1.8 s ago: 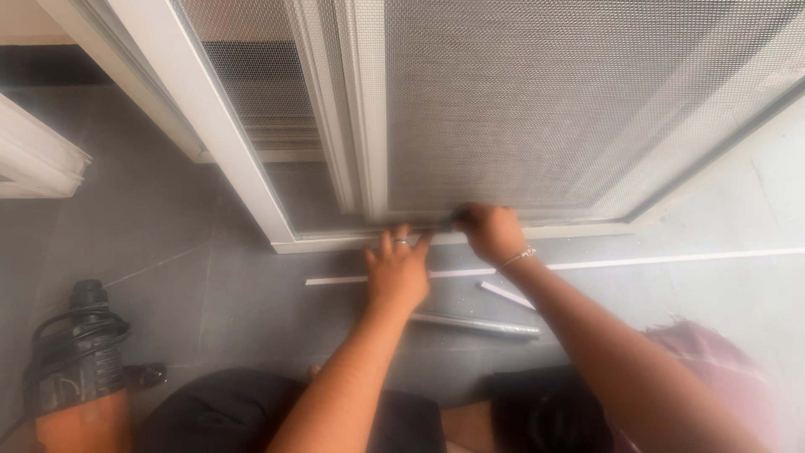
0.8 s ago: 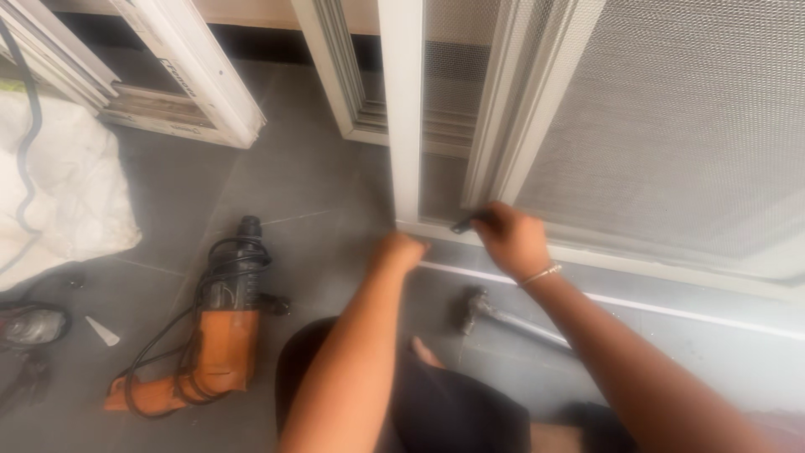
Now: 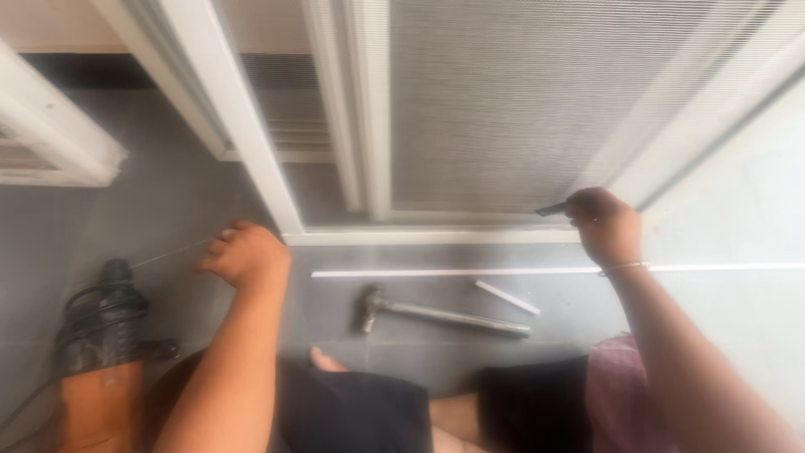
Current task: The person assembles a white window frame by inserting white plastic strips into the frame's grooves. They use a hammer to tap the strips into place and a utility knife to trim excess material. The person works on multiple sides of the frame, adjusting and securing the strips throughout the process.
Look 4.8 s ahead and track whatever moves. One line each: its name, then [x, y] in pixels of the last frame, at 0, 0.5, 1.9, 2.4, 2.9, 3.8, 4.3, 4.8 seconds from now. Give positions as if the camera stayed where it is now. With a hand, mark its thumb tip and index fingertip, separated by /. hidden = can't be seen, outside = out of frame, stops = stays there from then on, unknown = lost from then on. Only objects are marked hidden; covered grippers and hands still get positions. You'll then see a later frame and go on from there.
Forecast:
blue utility knife: [558, 209] [555, 217] [493, 252] [472, 293] [486, 292] stops
long white plastic strip: [566, 269] [566, 269] [566, 269] [574, 270] [609, 239] [580, 233] stops
left hand: [272, 241]/[237, 227] [398, 276]/[394, 234] [391, 266]/[378, 228] [342, 261]/[340, 258] [364, 242]/[367, 232] stops
right hand: [571, 206]/[572, 202] [557, 219]/[546, 217] [499, 247]/[498, 239] [475, 285]/[477, 264] [583, 235]/[579, 230] [558, 242]/[536, 233] [555, 233]/[544, 238] [553, 230]/[539, 238]

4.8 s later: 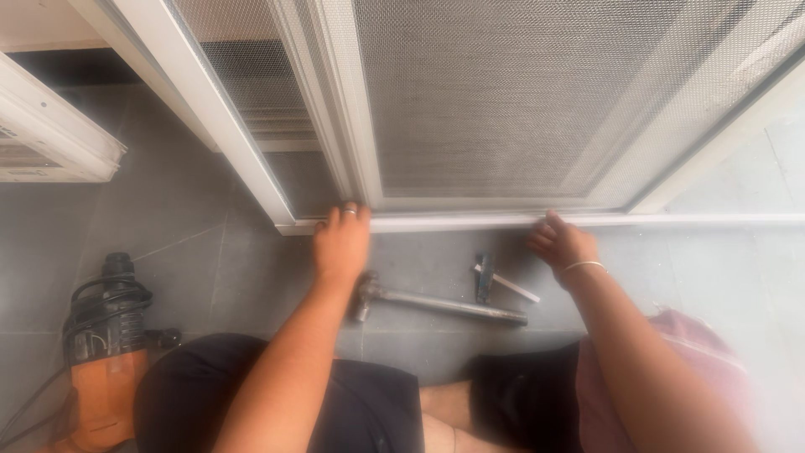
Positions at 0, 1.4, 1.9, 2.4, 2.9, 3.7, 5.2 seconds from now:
blue utility knife: [484, 279] [484, 279] [484, 279] [491, 260] [631, 220] [634, 220] [653, 242]
long white plastic strip: [581, 219] [585, 217] [576, 218] [596, 220] [615, 218] [620, 216] [619, 229]
short white plastic strip offcut: [507, 284] [507, 284] [507, 284] [482, 265] [514, 266] stops
left hand: [356, 228]/[359, 218] [463, 224]/[464, 217] [479, 223]/[482, 217] [475, 219]/[478, 214] [468, 225]/[474, 213] [490, 221]/[474, 213] [483, 241]/[475, 232]
right hand: [557, 212]/[543, 221] [554, 215]/[549, 219] [522, 232]/[518, 244] [482, 262]/[499, 270] [611, 229]/[602, 238] [621, 229]/[614, 239] [645, 219]/[633, 224]

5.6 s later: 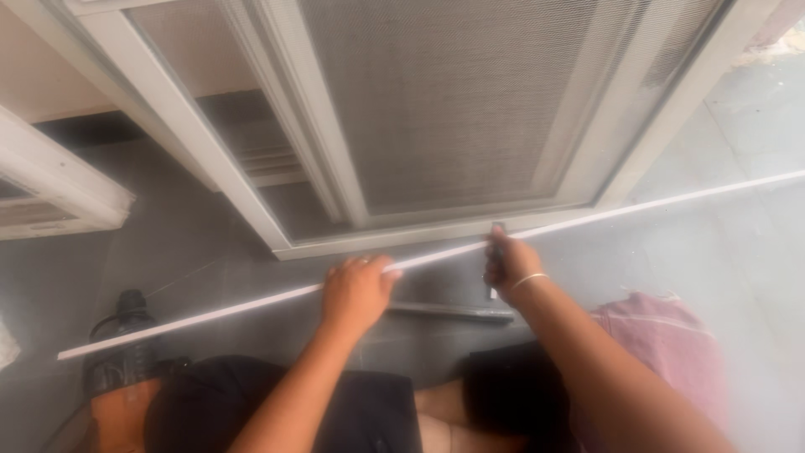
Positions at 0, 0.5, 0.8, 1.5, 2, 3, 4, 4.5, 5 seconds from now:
blue utility knife: [496, 247] [466, 294] [449, 287] [443, 292] [443, 293] [447, 287] stops
long white plastic strip: [475, 247] [451, 280] [447, 286] stops
left hand: [397, 273]/[387, 264] [423, 295]/[415, 294] [424, 295]/[421, 297] [431, 295]/[425, 299] stops
right hand: [494, 227]/[485, 240] [472, 300]/[466, 302] [452, 293]/[453, 285] [450, 300]/[455, 305] [451, 300]/[456, 309] [456, 300]/[460, 303] [458, 297]/[460, 296] [461, 300]/[462, 298] [461, 305]/[461, 298]

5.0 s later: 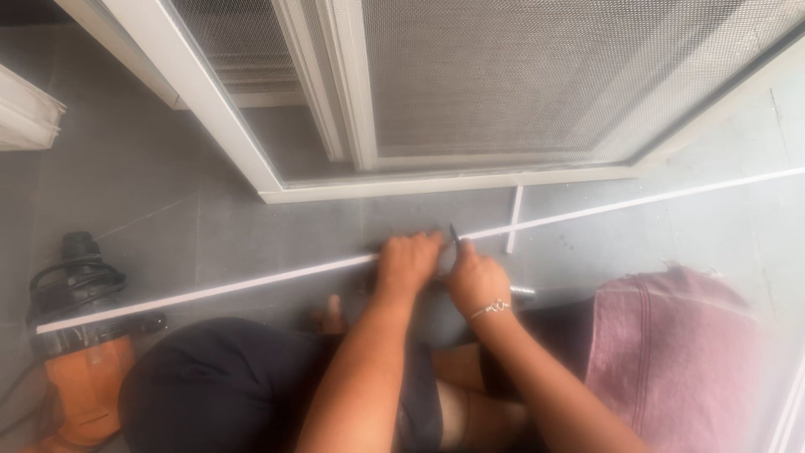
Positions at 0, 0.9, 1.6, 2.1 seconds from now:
blue utility knife: [455, 239] [453, 235] [457, 245] [478, 265]
long white plastic strip: [452, 240] [452, 236] [453, 237] [487, 198]
left hand: [439, 245]/[432, 246] [438, 240]/[431, 243] [436, 239]/[429, 242] [454, 209]/[448, 200]
right hand: [468, 261]/[467, 253] [467, 260]/[465, 251] [465, 265]/[465, 259] [514, 203]/[530, 171]

